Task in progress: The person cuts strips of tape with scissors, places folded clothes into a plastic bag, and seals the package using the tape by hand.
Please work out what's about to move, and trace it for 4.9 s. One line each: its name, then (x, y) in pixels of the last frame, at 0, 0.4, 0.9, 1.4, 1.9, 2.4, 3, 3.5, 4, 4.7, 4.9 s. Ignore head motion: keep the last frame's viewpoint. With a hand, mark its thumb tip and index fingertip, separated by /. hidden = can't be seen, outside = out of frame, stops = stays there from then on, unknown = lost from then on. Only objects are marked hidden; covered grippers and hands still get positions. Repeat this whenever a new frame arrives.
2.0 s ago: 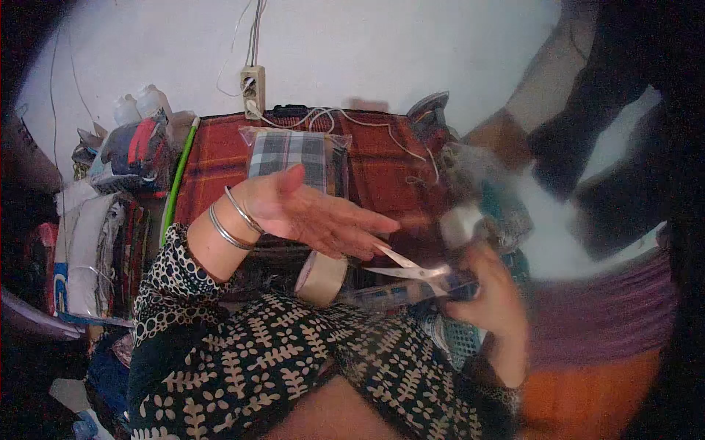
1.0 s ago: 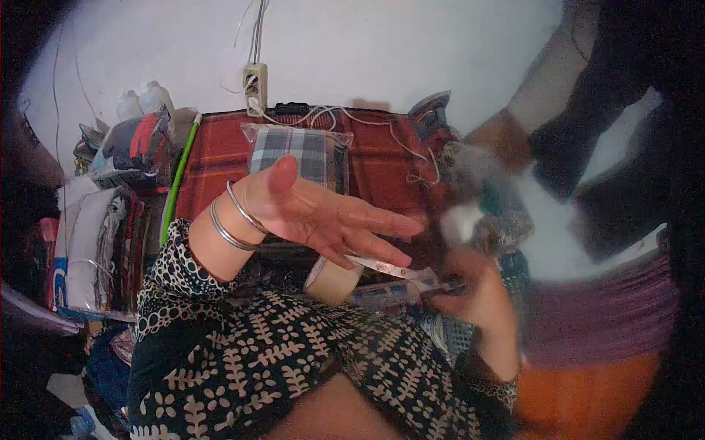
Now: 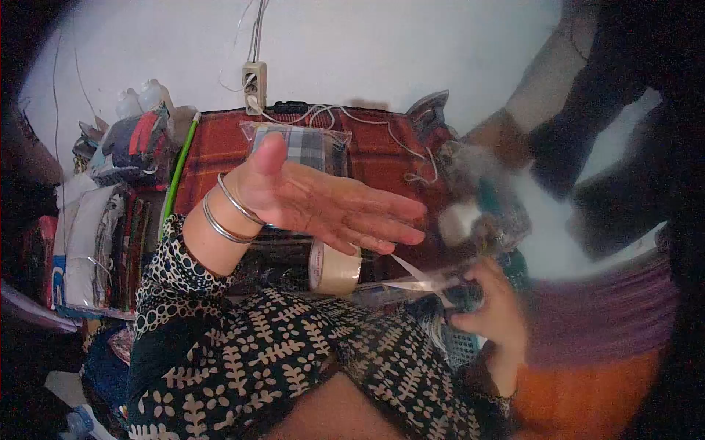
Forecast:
metal scissors with dark handles: (433, 286) (414, 287) (409, 288) (406, 286) (418, 234) (406, 212) stops
roll of clear packing tape: (334, 268) (343, 304) (342, 303) (350, 299) (358, 249) (391, 271) (421, 262) (417, 267) (416, 274) (416, 288) (411, 283)
left hand: (246, 116)/(413, 214) (233, 147)/(435, 254) (208, 156)/(437, 259) (224, 162)/(443, 267) (267, 117)/(397, 160) (313, 147)/(408, 169) (354, 167)/(422, 175) (349, 160)/(417, 173) (354, 167)/(422, 186) (389, 217)/(428, 225) (400, 236)/(424, 216)
right hand: (455, 318)/(469, 279) (437, 314)/(449, 271) (435, 316)/(448, 286) (427, 320)/(439, 287) (411, 243)/(425, 241) (416, 228)/(397, 217) (471, 243)/(469, 243) (469, 270)/(465, 273) (469, 268)/(466, 282) (406, 258)/(407, 252) (419, 251)/(416, 250)

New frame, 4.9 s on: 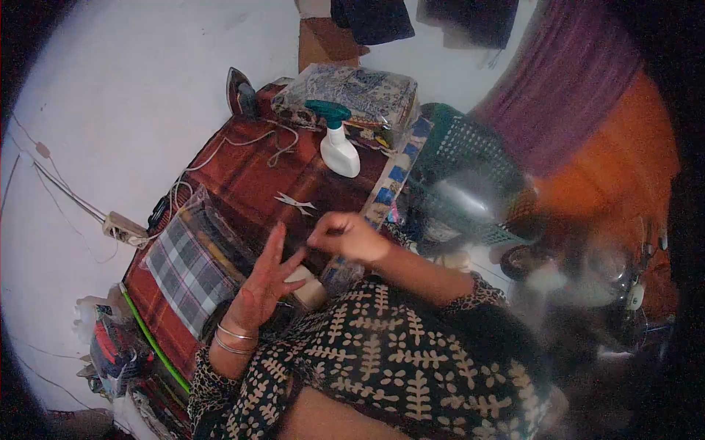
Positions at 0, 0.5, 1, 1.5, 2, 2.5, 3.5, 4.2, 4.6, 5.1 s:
left hand: (240, 289)/(276, 225) (225, 285)/(276, 227) (223, 286)/(276, 230) (232, 289)/(293, 236) (275, 276)/(296, 233) (270, 255)/(262, 224) (256, 275)/(259, 225) (255, 322)/(227, 213) (262, 280)/(277, 240) (261, 264)/(282, 247)
right hand: (311, 243)/(312, 241) (397, 194)/(396, 200) (397, 198)/(399, 205) (366, 205)/(373, 191) (300, 262)/(307, 258) (338, 224)/(338, 223) (393, 209)/(402, 217) (299, 263)/(299, 259) (286, 256)/(289, 256) (282, 271)/(285, 265)

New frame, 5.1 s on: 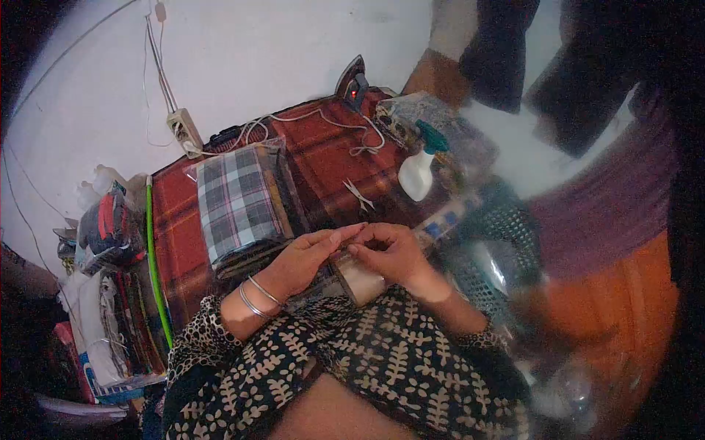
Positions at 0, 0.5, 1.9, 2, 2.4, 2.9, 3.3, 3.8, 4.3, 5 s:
metal scissors with dark handles: (361, 199) (361, 199) (361, 199) (361, 199) (361, 199) (365, 202) (391, 218) (396, 219) (412, 229) (374, 259)
roll of clear packing tape: (360, 276) (351, 265) (341, 252) (341, 252) (341, 251) (337, 254) (326, 266) (310, 281) (281, 291) (280, 306)
left hand: (338, 234)/(357, 230) (314, 208)/(345, 210) (221, 193)/(308, 186) (219, 193)/(307, 186) (220, 199)/(313, 185) (246, 195)/(337, 192) (233, 180)/(337, 194) (229, 183)/(335, 212) (232, 202)/(327, 238) (231, 233)/(335, 263)
right hand: (352, 251)/(355, 247) (358, 246)/(364, 223) (334, 257)/(342, 257) (334, 257)/(340, 258) (334, 258)/(341, 257) (369, 220)/(386, 207) (378, 241)/(392, 232) (391, 235)/(406, 229) (431, 258)/(438, 224) (401, 284)/(401, 248)

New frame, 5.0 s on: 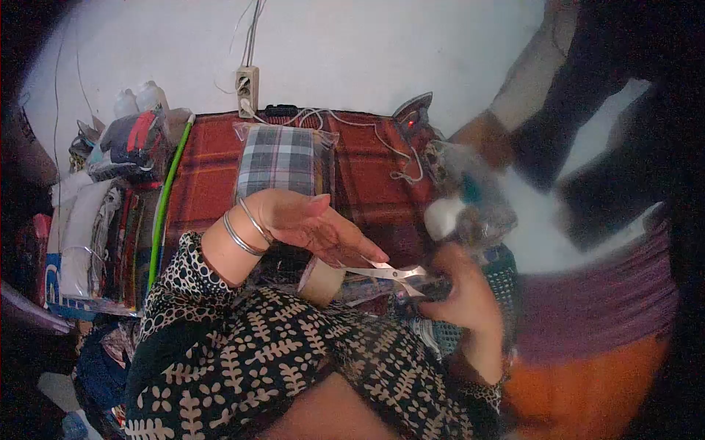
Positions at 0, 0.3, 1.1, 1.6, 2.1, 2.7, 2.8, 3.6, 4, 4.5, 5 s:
metal scissors with dark handles: (401, 275) (394, 276) (408, 281) (398, 280) (392, 282) (412, 286) (404, 285) (395, 289) (394, 281) (397, 228) (396, 230)
roll of clear packing tape: (321, 282) (321, 283) (314, 264) (320, 278) (323, 278) (327, 268) (332, 278) (329, 285) (327, 275) (347, 242) (366, 251)
left hand: (318, 187)/(380, 261) (312, 199)/(374, 265) (296, 181)/(379, 231) (272, 185)/(395, 246) (271, 203)/(399, 252) (243, 174)/(398, 228) (260, 185)/(409, 247) (234, 193)/(415, 259) (275, 198)/(410, 255) (263, 117)/(374, 142) (289, 153)/(385, 170)
right hand: (424, 305)/(436, 271) (420, 305)/(430, 273) (430, 314)/(443, 279) (422, 310)/(434, 278) (414, 311)/(426, 281) (432, 318)/(446, 284) (425, 316)/(437, 279) (417, 316)/(427, 281) (416, 308)/(425, 270) (393, 242)/(407, 240) (377, 229)/(368, 217)

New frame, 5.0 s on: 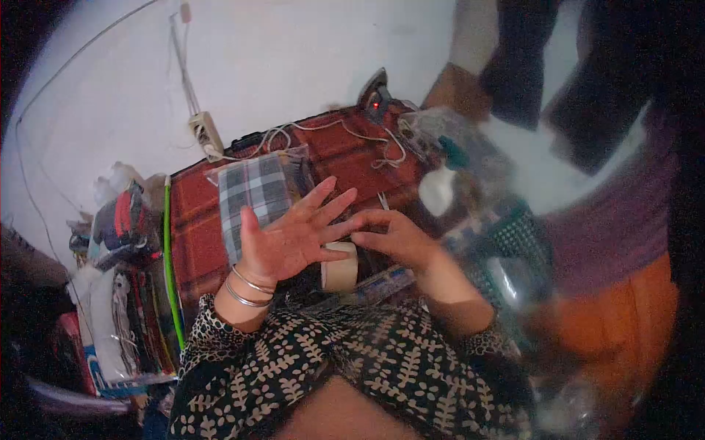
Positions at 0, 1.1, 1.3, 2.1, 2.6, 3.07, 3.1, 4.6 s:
roll of clear packing tape: (339, 267) hidden hidden (408, 298) (399, 288) hidden hidden (397, 292)
right hand: (353, 236)/(345, 225) (484, 241)/(483, 242) (481, 244)/(485, 245) (400, 260)/(397, 240) (459, 232)/(458, 230) (498, 236)/(494, 236) (498, 235)/(493, 234) (493, 231)/(492, 234)

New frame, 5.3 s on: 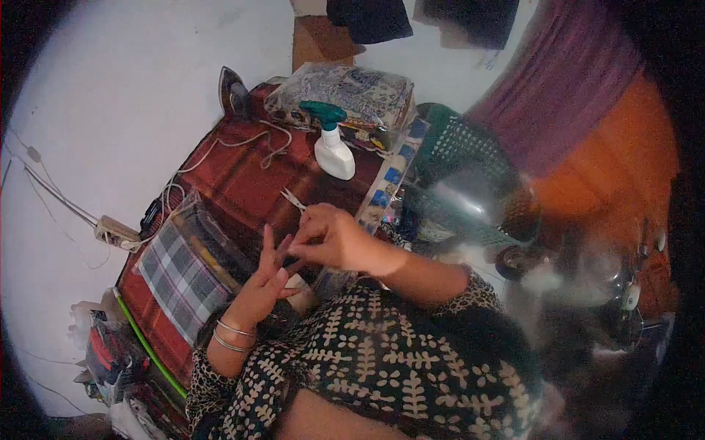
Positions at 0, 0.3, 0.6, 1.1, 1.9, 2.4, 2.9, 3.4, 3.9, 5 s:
roll of clear packing tape: (300, 293) (294, 289) (291, 288) (287, 286) (288, 288) (292, 295) (294, 299) (288, 304) (284, 311) (285, 305)
left hand: (277, 262)/(266, 227) (257, 256)/(242, 227) unknown
right hand: (295, 250)/(298, 243) (392, 155)/(391, 154) (411, 161)/(412, 164) (403, 165)/(420, 166) (288, 269)/(282, 264) (268, 267)/(268, 269) (281, 292)/(273, 285) (294, 292)/(280, 288) (272, 270)/(268, 268) (267, 273)/(263, 267)

